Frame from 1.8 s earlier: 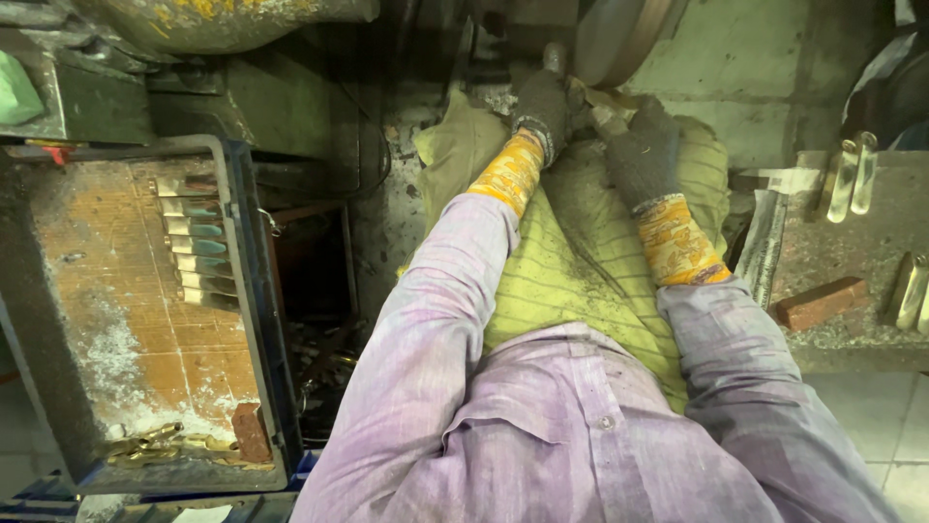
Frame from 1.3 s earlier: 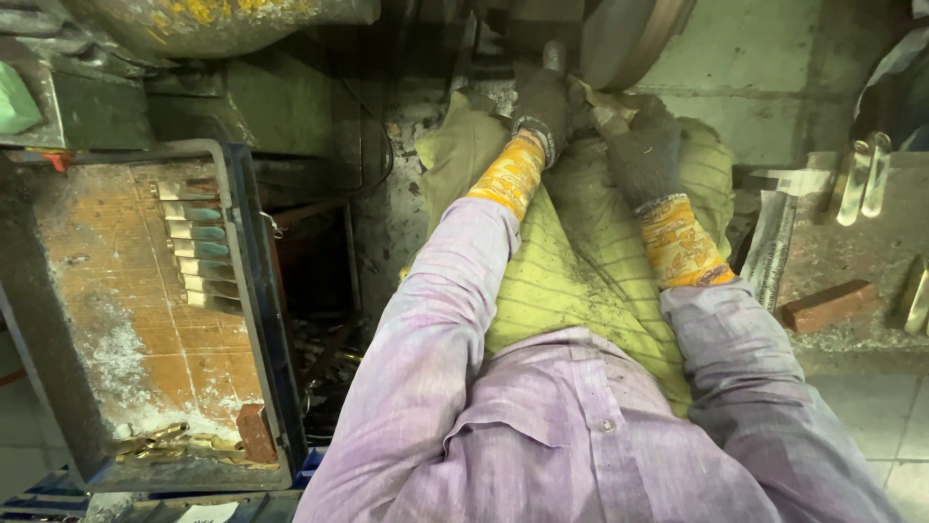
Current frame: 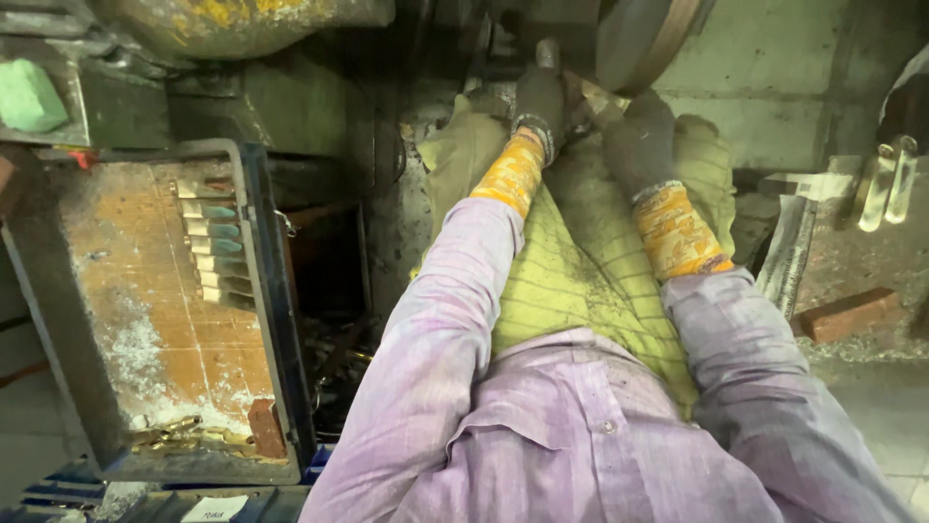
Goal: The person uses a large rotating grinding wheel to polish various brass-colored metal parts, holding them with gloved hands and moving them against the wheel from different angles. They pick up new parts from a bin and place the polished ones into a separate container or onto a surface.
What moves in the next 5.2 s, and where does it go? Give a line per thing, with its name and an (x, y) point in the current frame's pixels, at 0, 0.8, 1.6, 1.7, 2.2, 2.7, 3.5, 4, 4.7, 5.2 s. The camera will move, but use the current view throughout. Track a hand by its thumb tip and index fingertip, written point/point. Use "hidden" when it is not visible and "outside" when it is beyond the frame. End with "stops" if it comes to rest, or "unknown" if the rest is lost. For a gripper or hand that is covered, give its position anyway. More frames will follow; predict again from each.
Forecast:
polished brass lever handle: (599, 99) (654, 259) (712, 239) (766, 251) outside outside outside stops
reddish-brown polishing compound bar: (846, 314) (846, 314) (846, 314) (846, 314) (846, 314) (846, 314) (863, 276) (896, 257) (889, 162) (655, 160)
left hand: (547, 40)/(569, 78) (611, 104)/(630, 95) (613, 98)/(633, 117) (623, 107)/(632, 134) (573, 101)/(569, 136) (623, 76)/(626, 121) (620, 70)/(617, 120) (569, 74)/(576, 113) (583, 73)/(596, 99) (616, 120)/(618, 125)
right hand: (596, 98)/(616, 101) (567, 260)/(610, 216) (592, 235)/(637, 203) (605, 227)/(644, 203) (828, 252)/(823, 264) (861, 263)/(877, 277) (832, 254)/(867, 277) (842, 266)/(866, 253) (863, 134)/(809, 85) (621, 142)/(624, 116)

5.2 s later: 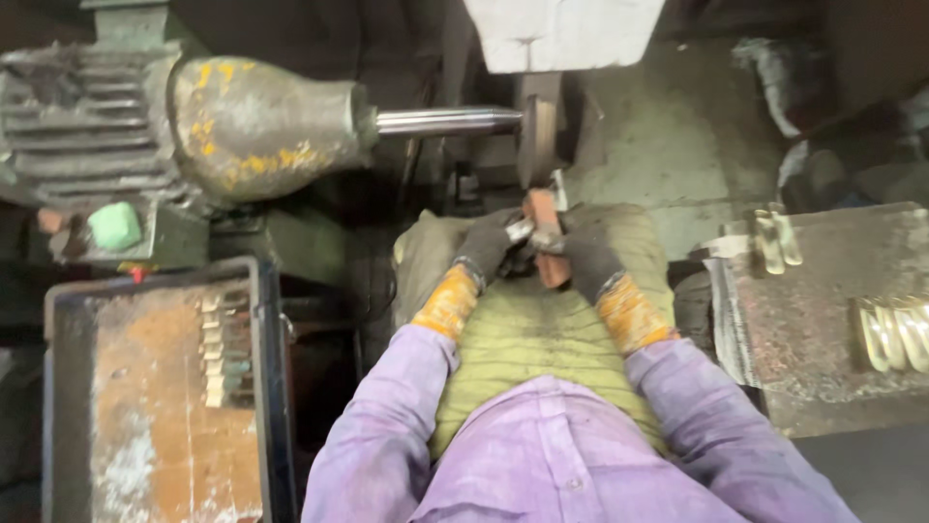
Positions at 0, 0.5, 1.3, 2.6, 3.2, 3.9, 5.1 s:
reddish-brown polishing compound bar: (547, 237) (538, 240) (570, 208) hidden (802, 354) stops
left hand: (529, 222)/(533, 225) (523, 226)/(528, 225) (502, 196)/(514, 202) (513, 216)/(517, 232) (476, 211)/(505, 211) (526, 235)/(523, 223) (403, 239)/(380, 220)
right hand: (539, 237)/(539, 220) (526, 234)/(533, 242) (550, 209)/(558, 195) (761, 272)/(794, 256) (548, 294)/(521, 253) (506, 307)/(515, 278) (539, 221)/(512, 222)

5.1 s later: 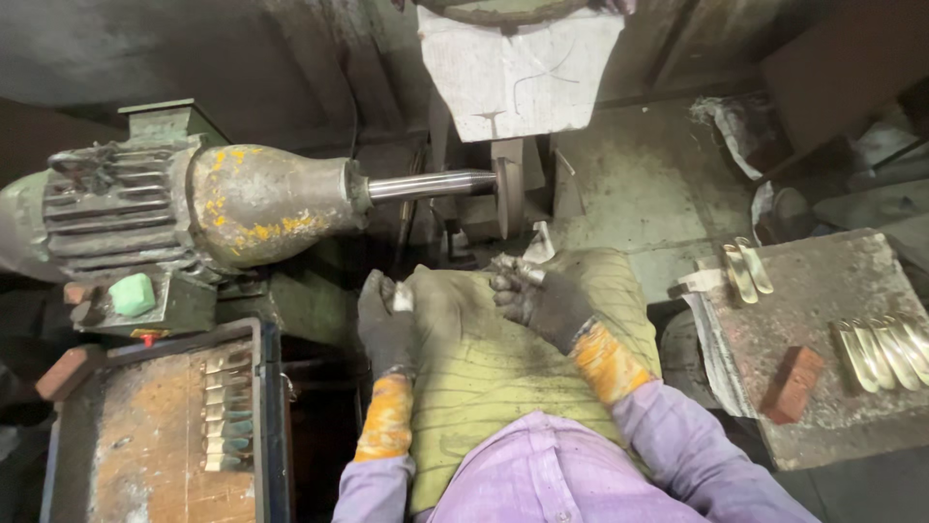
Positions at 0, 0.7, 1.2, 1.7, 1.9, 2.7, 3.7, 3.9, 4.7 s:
left hand: (402, 286)/(381, 270) (409, 293)/(411, 266) (399, 300)/(381, 284) (323, 338)/(316, 335) (234, 363)/(230, 362) (199, 348)/(186, 346) (212, 342)/(209, 333) (235, 328)/(226, 325) (237, 323)/(224, 318)
right hand: (522, 265)/(499, 268) (497, 289)/(486, 301) (490, 295)/(476, 301) (493, 296)/(479, 303) (490, 297)/(476, 303) (478, 326)/(472, 317) (486, 294)/(478, 305) (489, 302)/(487, 304) (472, 311)/(469, 305)

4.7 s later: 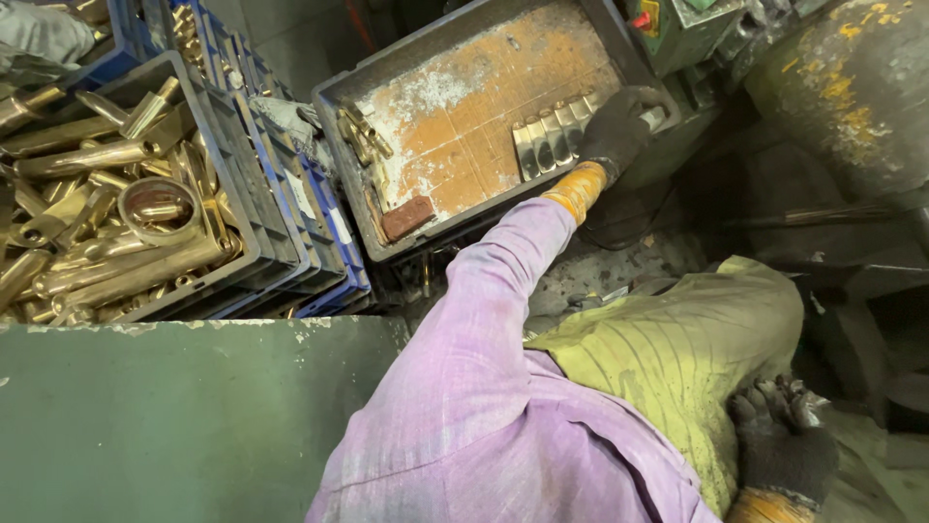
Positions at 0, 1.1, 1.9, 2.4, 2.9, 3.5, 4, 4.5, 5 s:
brass lever handle: hidden hidden hidden hidden (886, 414) outside outside outside outside
left hand: (656, 117)/(657, 101) (649, 112)/(647, 93) (637, 117)/(635, 100) (610, 125)/(608, 115) (865, 408)/(876, 414) (880, 401)/(904, 370) outside (895, 445)/(893, 458) (872, 442)/(878, 440)
right hand: (784, 396)/(782, 383) (737, 393)/(756, 384) (765, 388)/(761, 377) (796, 394)/(776, 378) (817, 405)/(928, 416) outside outside (894, 502)/outside (902, 490)/(922, 497)

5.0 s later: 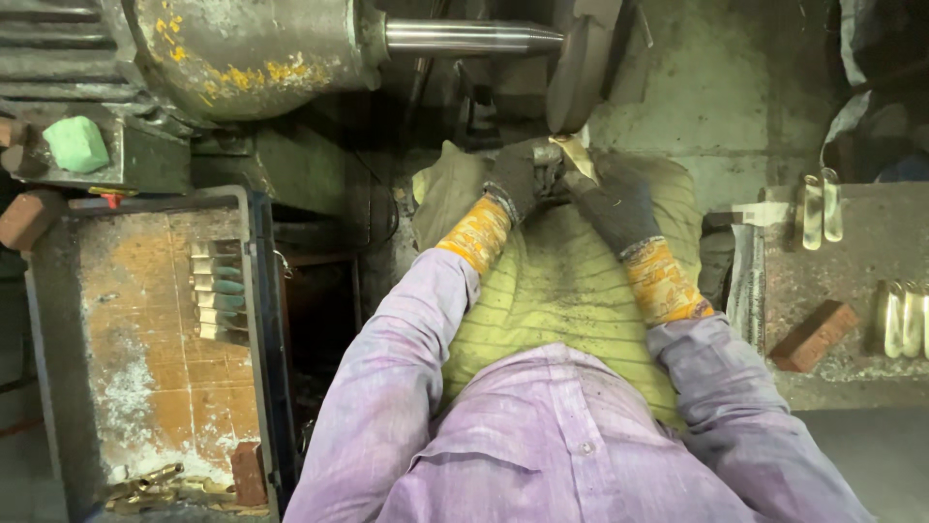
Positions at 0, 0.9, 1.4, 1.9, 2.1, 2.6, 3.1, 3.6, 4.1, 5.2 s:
brass lever handle: (575, 154) (568, 152) (575, 154) (577, 162) (582, 168) (603, 164) (577, 170) (567, 153) (564, 141) (561, 130)
left hand: (554, 158)/(557, 151) (547, 145)/(560, 153) (560, 138)/(569, 148) (571, 135)/(576, 146) (567, 135)/(572, 146) (575, 212)/(563, 150) (548, 198)/(543, 156) (544, 168)/(543, 142) (535, 145)/(555, 151) (531, 124)/(539, 128)
right hand: (568, 178)/(582, 164) (566, 173)/(574, 171) (571, 170)/(574, 166) (563, 166)/(573, 191) (579, 189)/(578, 192) (609, 176)/(579, 177) (552, 205)/(558, 192) (574, 181)/(580, 171) (574, 148)/(569, 134) (561, 149)/(566, 144)

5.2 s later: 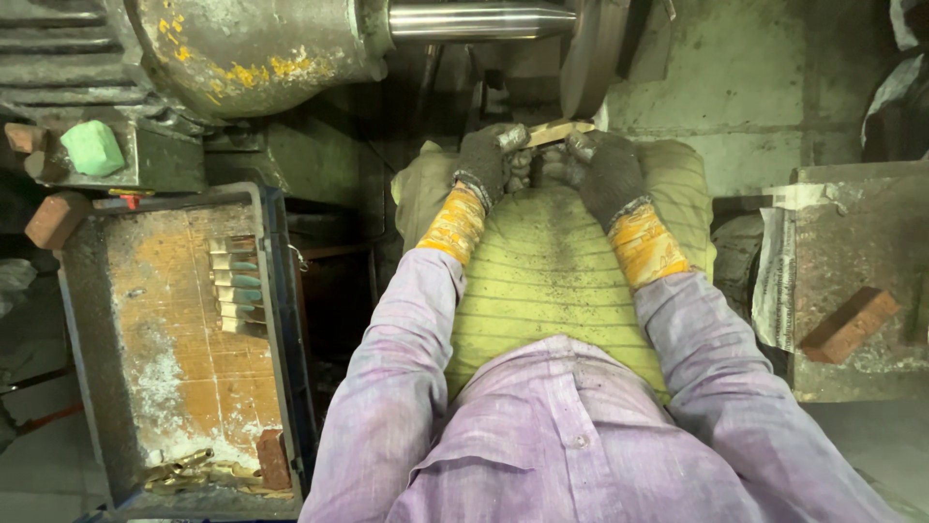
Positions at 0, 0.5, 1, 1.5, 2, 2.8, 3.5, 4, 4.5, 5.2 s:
brass lever handle: (553, 134) (555, 134) (566, 159) (560, 136) (569, 133) (562, 128) (576, 130) (569, 131) (567, 132) (561, 199)
left hand: (522, 128)/(531, 131) (523, 126)/(532, 136) (567, 173)/(559, 128) (541, 146)/(538, 127) (554, 133)/(544, 121) (546, 127)/(533, 113) (564, 130)/(545, 113) (548, 133)/(532, 117) (547, 134)/(532, 119) (554, 209)/(539, 192)
right hand: (552, 156)/(558, 149) (575, 135)/(566, 136) (628, 141)/(591, 136) (592, 151)/(584, 135) (596, 136)/(587, 131) (589, 133)/(581, 129) (603, 137)/(590, 127) (597, 135)/(588, 129) (594, 134)/(583, 131) (541, 250)/(568, 217)

